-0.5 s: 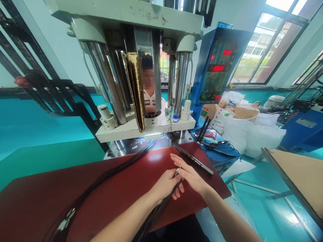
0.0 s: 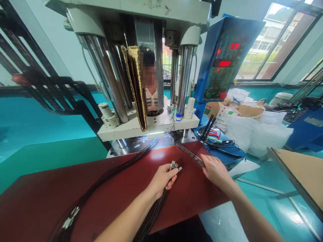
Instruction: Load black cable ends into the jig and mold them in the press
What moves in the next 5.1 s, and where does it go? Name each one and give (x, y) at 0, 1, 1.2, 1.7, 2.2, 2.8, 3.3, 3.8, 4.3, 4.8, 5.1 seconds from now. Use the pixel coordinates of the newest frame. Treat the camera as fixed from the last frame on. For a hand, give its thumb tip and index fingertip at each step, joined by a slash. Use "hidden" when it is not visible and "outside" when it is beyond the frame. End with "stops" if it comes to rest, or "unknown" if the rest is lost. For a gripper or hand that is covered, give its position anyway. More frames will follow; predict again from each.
long metal jig bar: (192, 156) (181, 164) (180, 164) (180, 166) (180, 166) (178, 166) (178, 168) stops
bunch of black cables with metal plugs: (153, 212) (155, 227) (156, 226) (153, 223) (154, 219) (154, 220) (152, 221) (153, 219) (152, 219) (151, 218) (152, 216)
left hand: (180, 169)/(176, 172) (184, 182)/(184, 186) (184, 182)/(183, 186) (184, 181)/(183, 186) (177, 170)/(177, 177) (181, 174)/(174, 178) (172, 168)/(172, 174) (170, 168)/(169, 174) (179, 176)/(176, 177) (172, 169)/(170, 173) (176, 171)/(173, 177)
right hand: (203, 165)/(197, 158) (187, 171)/(181, 169) (185, 172)/(180, 170) (186, 173)/(181, 165) (186, 172)/(181, 165) (184, 173)/(180, 165) stops

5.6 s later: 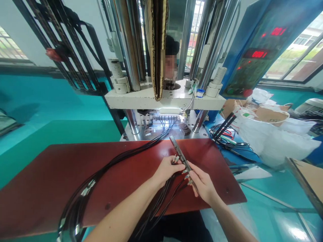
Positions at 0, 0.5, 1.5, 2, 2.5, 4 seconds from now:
left hand: (186, 165)/(180, 166) (176, 157)/(175, 163) (179, 156)/(175, 161) (173, 154)/(172, 159) (179, 156)/(174, 163) (176, 153)/(170, 163)

